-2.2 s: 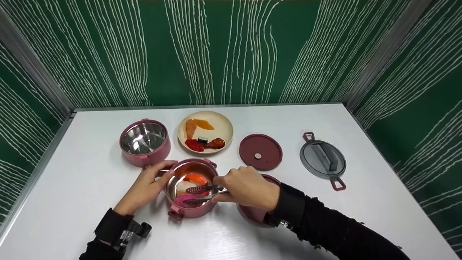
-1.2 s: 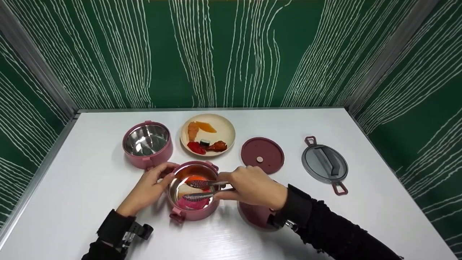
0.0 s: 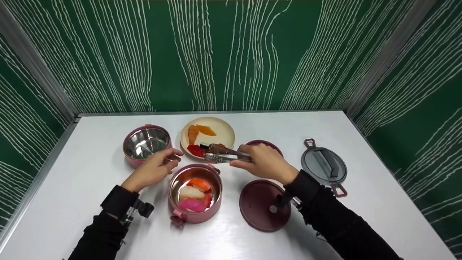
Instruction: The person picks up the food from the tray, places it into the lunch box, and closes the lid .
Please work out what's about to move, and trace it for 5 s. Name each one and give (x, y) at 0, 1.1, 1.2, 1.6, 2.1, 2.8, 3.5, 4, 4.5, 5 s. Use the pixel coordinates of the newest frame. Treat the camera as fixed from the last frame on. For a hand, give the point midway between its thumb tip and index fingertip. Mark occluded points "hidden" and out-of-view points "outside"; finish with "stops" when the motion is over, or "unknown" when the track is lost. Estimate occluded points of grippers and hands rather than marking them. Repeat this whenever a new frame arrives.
metal tongs: (227, 155) (233, 147) (233, 147) (230, 146) (233, 142) (231, 142) (230, 144) (230, 142) (231, 144) (228, 154)
left hand: (190, 158) (196, 152) (196, 152) (198, 152) (199, 153) (198, 152) (195, 149) stops
right hand: (246, 161) (250, 151) (249, 151) (246, 150) (249, 146) (247, 147) (246, 147) (248, 146) (250, 150) (245, 160)

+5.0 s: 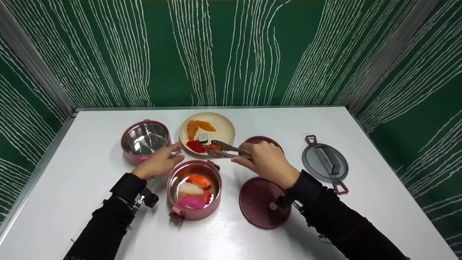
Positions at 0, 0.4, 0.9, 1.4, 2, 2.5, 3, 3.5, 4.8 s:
metal tongs: (228, 150) (225, 164) (217, 176) (213, 182) (211, 184) (211, 188) (212, 185) (214, 187) (222, 143)
brown chicken drumstick: (213, 148) (209, 164) (206, 180) (204, 190) (205, 197) (209, 199) stops
left hand: (193, 147) (189, 156) (191, 161) stops
right hand: (246, 157) (244, 167) (242, 174) (237, 178) (234, 179) (233, 184) (232, 183) (235, 187) (243, 149)

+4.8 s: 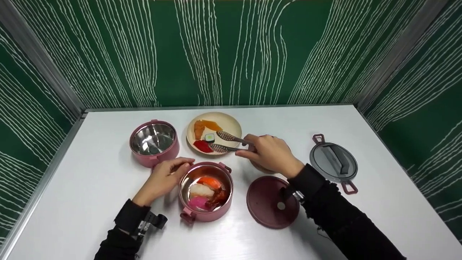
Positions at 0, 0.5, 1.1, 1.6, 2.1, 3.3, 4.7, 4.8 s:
metal tongs: (230, 143) (227, 138) (221, 141) (216, 144) (215, 145) (209, 135) (170, 146) (169, 146)
red food piece: (203, 147) (203, 147) (203, 147) (202, 144) (202, 144) (192, 131) (160, 153) (160, 154)
left hand: (201, 162) (153, 141) (140, 139) (143, 140) unknown
right hand: (250, 149) (243, 143) (236, 144) (233, 148) (234, 149) (225, 139) (192, 146) (191, 147)

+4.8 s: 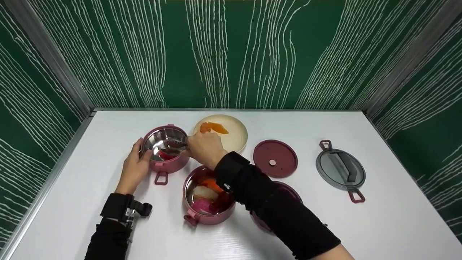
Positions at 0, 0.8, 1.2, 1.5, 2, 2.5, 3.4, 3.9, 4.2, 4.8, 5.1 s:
metal tongs: (175, 147) (188, 134) (203, 128) (213, 128) (218, 130) (211, 133) (219, 138) (215, 137) (216, 137) (209, 129) (197, 127)
orange breaded fried piece: (205, 128) (205, 128) (205, 128) (205, 128) (205, 128) (205, 128) (206, 134) (206, 133) (206, 133) (198, 124) (185, 122)
right hand: (197, 149) (206, 139) (220, 134) (231, 135) (235, 138) (228, 139) (235, 141) (230, 141) (231, 141) (226, 134) (215, 133)

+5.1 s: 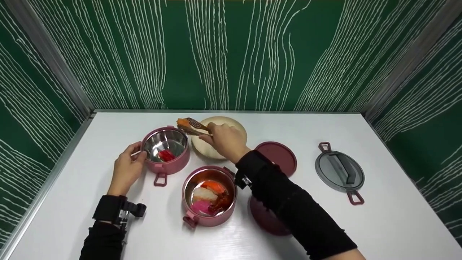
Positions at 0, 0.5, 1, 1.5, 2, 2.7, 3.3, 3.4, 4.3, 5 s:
metal tongs: (196, 129) (183, 139) (184, 139) (192, 133) (217, 125) (230, 131) stops
orange breaded fried piece: (184, 123) (171, 136) (177, 146) stops
right hand: (214, 135) (202, 145) (202, 144) (210, 139) (232, 132) (244, 137) (244, 138) (244, 138) (246, 137) (241, 138)

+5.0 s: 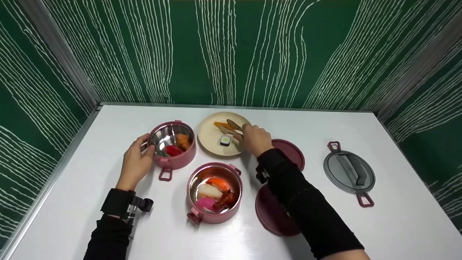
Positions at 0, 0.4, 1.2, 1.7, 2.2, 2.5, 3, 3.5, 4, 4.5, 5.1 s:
metal tongs: (234, 129) (235, 128) (225, 125) (199, 132) (184, 144) (183, 146) (184, 145) (201, 133) (229, 130) (239, 137) (238, 142)
flat yellow-orange slice: (223, 126) (224, 126) (212, 122) (184, 130) (171, 144) (170, 146) (176, 154) (176, 154) (176, 154) hidden hidden
left hand: (160, 138) (161, 139) (172, 135) (167, 136) (163, 138) (163, 138) (163, 138) (164, 138) (184, 130) (220, 131) (221, 147)
right hand: (248, 135) (250, 135) (242, 131) (219, 138) (204, 148) (204, 149) (206, 149) (220, 139) (246, 137) (256, 144) (256, 148)

